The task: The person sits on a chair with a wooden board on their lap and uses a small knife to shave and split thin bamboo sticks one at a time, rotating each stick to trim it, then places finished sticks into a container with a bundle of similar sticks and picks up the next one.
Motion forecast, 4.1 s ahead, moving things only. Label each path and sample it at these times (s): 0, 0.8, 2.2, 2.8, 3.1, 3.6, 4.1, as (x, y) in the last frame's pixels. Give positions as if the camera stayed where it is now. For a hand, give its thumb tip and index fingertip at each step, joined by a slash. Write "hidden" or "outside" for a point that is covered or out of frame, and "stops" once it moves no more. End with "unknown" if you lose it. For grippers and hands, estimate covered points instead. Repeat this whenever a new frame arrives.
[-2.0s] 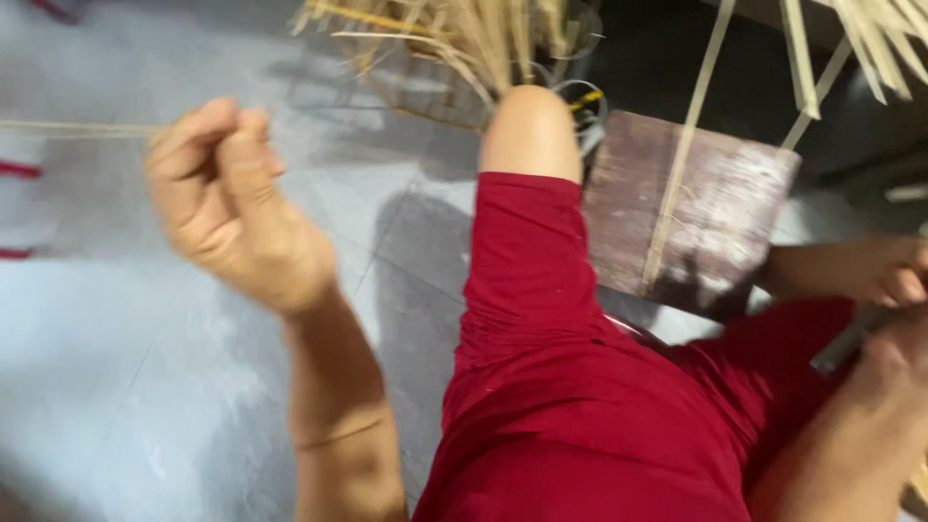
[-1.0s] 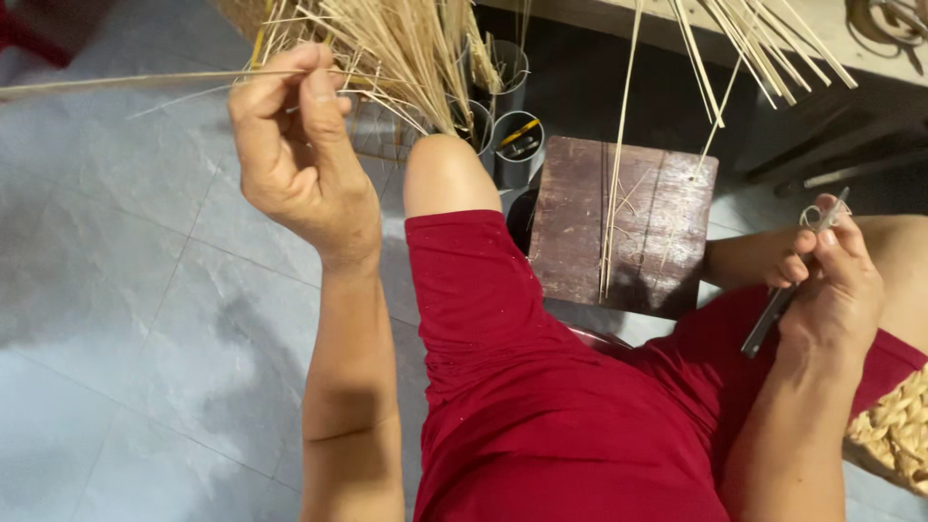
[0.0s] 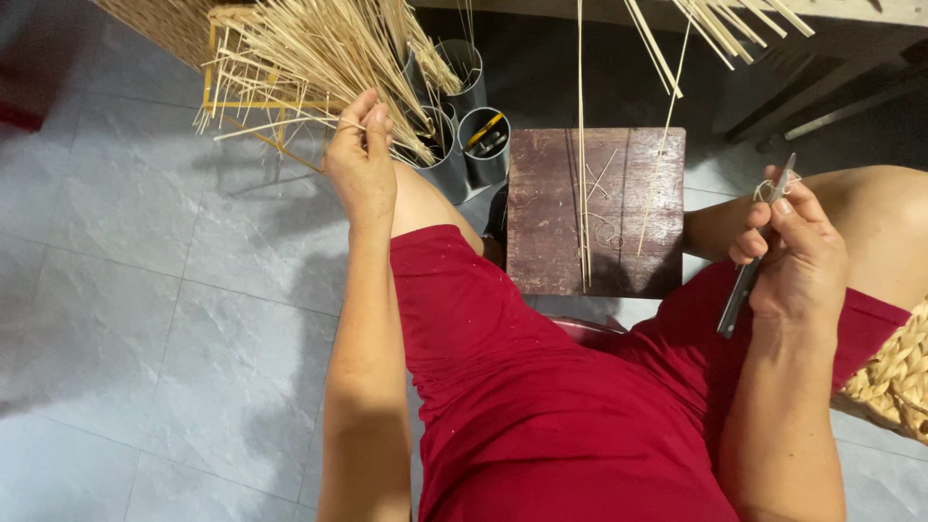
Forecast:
small black-handled knife: (755, 246) (751, 252) (732, 268) (709, 277) (698, 296) (677, 288) (671, 268)
thin bamboo stick: (581, 123) (581, 123) (594, 132) (661, 123) (648, 125) (591, 126) (541, 55)
left hand: (378, 113)/(373, 93) (418, 145)/(366, 123) (597, 178)/(602, 174) (572, 259)/(583, 256) (616, 261)/(618, 241) (612, 164)/(615, 166) (554, 68)/(546, 55)
right hand: (783, 201)/(775, 177) (777, 204)/(766, 175) (749, 226)/(765, 182) (722, 235)/(714, 200) (702, 251)/(711, 198) (673, 267)/(662, 238) (668, 257)/(652, 251)

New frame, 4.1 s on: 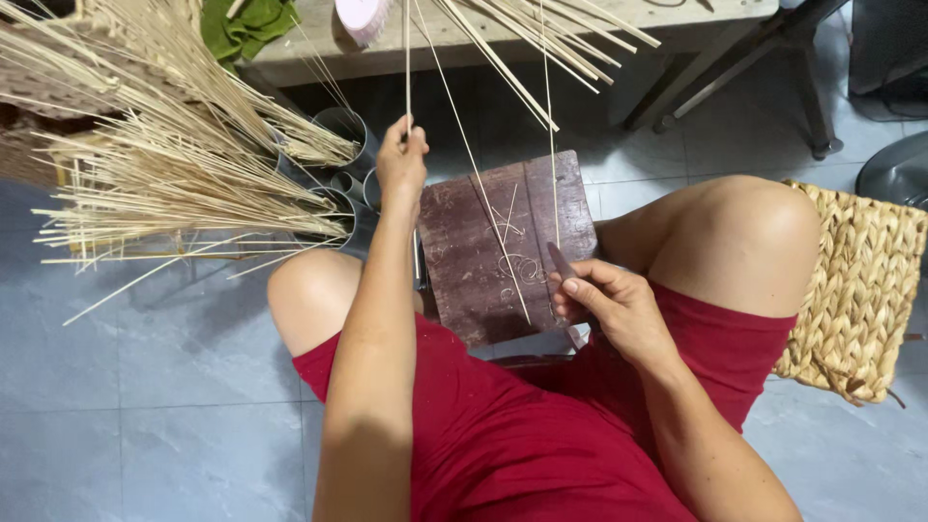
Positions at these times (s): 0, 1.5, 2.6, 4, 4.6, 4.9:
small black-handled knife: (577, 293) (804, 135) (624, 178) (565, 203) (746, 131) (712, 151)
thin bamboo stick: (407, 101) (691, 99) (744, 54) (683, 54) (662, 106) (554, 50)
left hand: (421, 116)/(411, 102) (438, 194)/(442, 175) (498, 203)/(507, 204) (500, 200)/(510, 206) (434, 216)/(447, 217) (432, 200)/(447, 196)
right hand: (570, 283)/(556, 278) (828, 93)/(823, 62) (616, 153)/(600, 138) (556, 191)/(536, 169) (763, 91)/(760, 59) (725, 99)/(722, 59)

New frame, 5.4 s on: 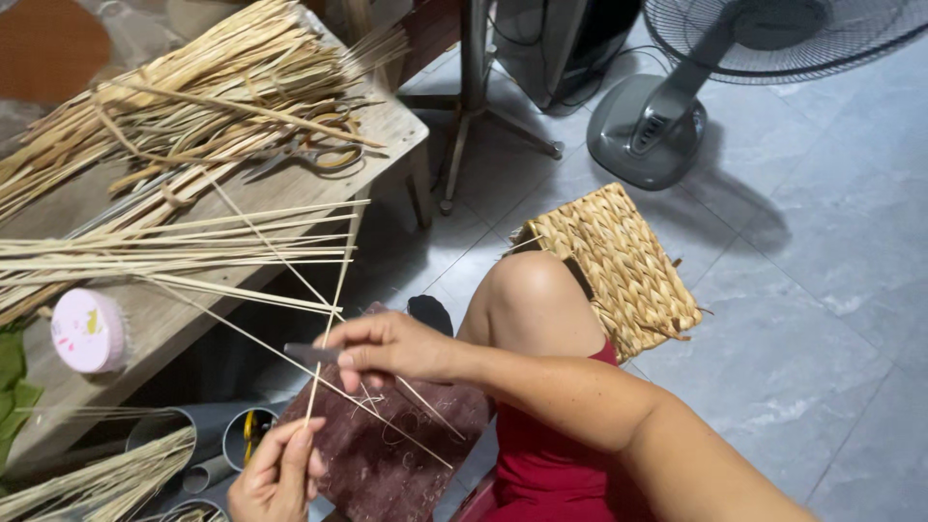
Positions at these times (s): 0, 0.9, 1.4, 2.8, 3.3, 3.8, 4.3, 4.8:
small black-handled knife: (348, 361) (326, 409) (414, 267) (345, 374) (359, 323) (355, 347) (367, 349) (389, 375)
thin bamboo stick: (342, 283) (308, 211) (356, 278) (299, 241) (332, 266) (304, 260) (228, 309) (334, 253)
left hand: (305, 437)/(317, 424) (290, 423)/(307, 414) (289, 421)/(299, 418) (298, 410)/(308, 407) (302, 408)/(310, 402) (294, 408)/(303, 401) (257, 414)/(266, 401) (315, 421)/(331, 410)
right hand: (343, 360)/(316, 355) (327, 412)/(300, 405) (398, 243)/(378, 229) (345, 354)/(310, 338) (348, 320)/(324, 314) (356, 339)/(320, 315) (342, 339)/(321, 339) (347, 378)/(323, 367)

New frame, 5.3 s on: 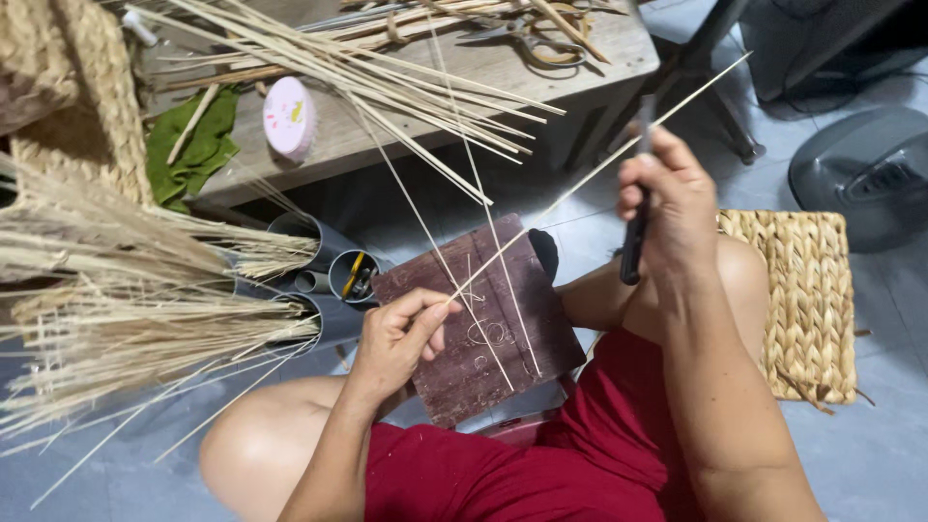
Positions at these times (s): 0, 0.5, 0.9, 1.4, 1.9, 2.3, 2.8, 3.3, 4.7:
small black-handled knife: (639, 191) (519, 295) (640, 187) (501, 333) (527, 264) (530, 284) (527, 244) (614, 214) (522, 281)
thin bamboo stick: (597, 171) (629, 157) (578, 179) (271, 234) (448, 241) (519, 215) (450, 209) (436, 200) (545, 197)
left hand: (442, 306)/(455, 307) (456, 297)/(469, 299) (438, 301)/(449, 303) (358, 260)/(349, 246) (464, 272)/(473, 262) (437, 281)/(441, 259) (390, 270)/(394, 263) (385, 262)/(389, 253) (455, 284)/(456, 276)
right hand: (643, 157)/(642, 125) (493, 277)/(473, 261) (639, 154)/(630, 127) (489, 329)/(457, 318) (521, 244)/(504, 218) (509, 258)/(490, 230) (522, 232)/(504, 205) (618, 191)/(606, 147) (508, 265)/(487, 241)

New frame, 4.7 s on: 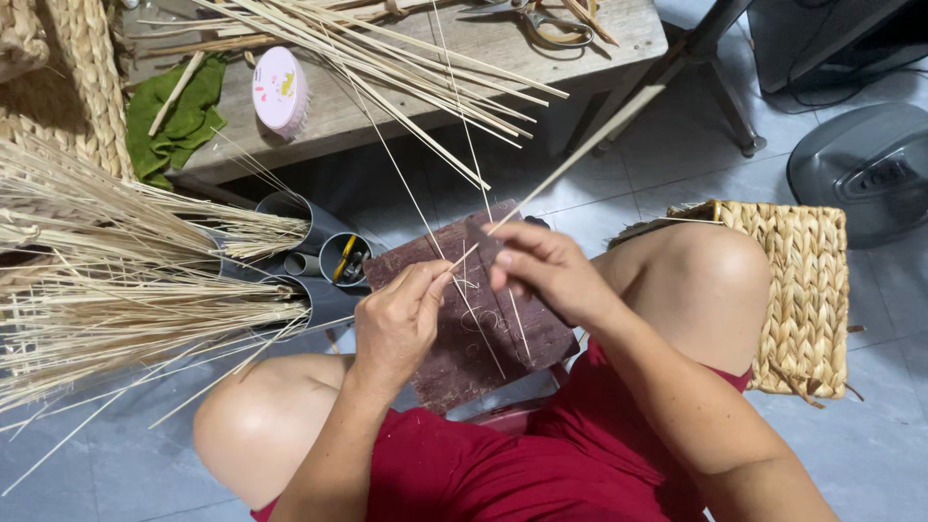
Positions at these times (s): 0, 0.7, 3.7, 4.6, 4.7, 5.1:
small black-handled knife: (516, 273) (628, 210) hidden (626, 203) (654, 192) (511, 288)
thin bamboo stick: (544, 186) (524, 185) (440, 216) (519, 218) (509, 217) (521, 227)
left hand: (446, 274)/(447, 266) (431, 268)/(436, 255) (417, 247)/(424, 235) (423, 281)/(426, 275) (419, 280)/(421, 272) (436, 275)/(436, 271)
right hand: (502, 256)/(482, 230) (623, 180)/(617, 130) unknown

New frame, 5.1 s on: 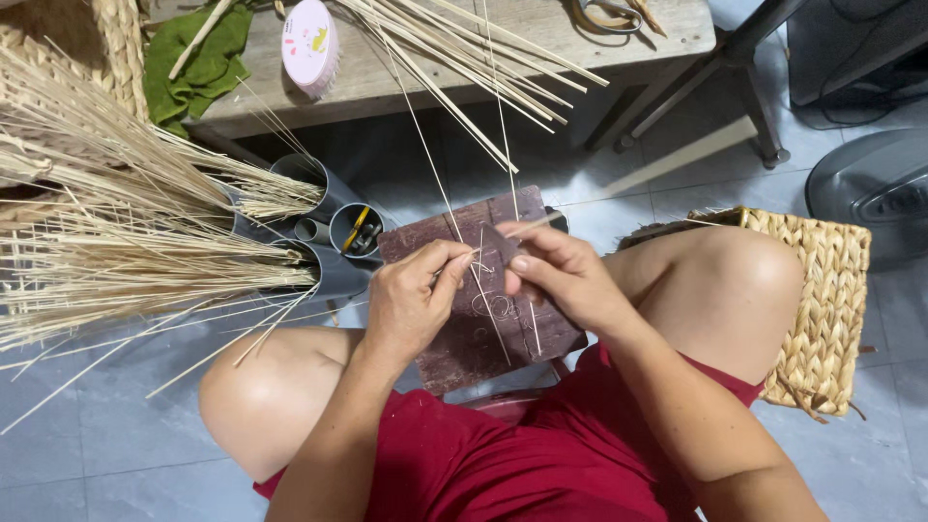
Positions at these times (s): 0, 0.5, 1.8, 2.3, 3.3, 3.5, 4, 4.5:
small black-handled knife: (536, 276) (681, 200) (700, 190) (695, 190) (619, 215) (584, 228) (500, 266) hidden
thin bamboo stick: (558, 215) (521, 213) hidden hidden hidden hidden hidden hidden
thin bamboo stick: (447, 206) (447, 206) (447, 206) (447, 206) (418, 169) (426, 220) (437, 335) (385, 430)
left hand: (466, 254)/(466, 250) (441, 252)/(443, 246) (238, 251)/(231, 251) (289, 207)/(288, 206) (426, 179)/(426, 176) (426, 208)/(431, 201) (441, 335)/(442, 325) (383, 447)/(385, 432)
right hand: (525, 260)/(509, 223) (688, 161)/(695, 132) (716, 157)/(715, 143) (706, 164)/(704, 149) (614, 184)/(601, 161) (572, 213)/(551, 183) (484, 263)/(462, 243) (483, 250)/(468, 215)

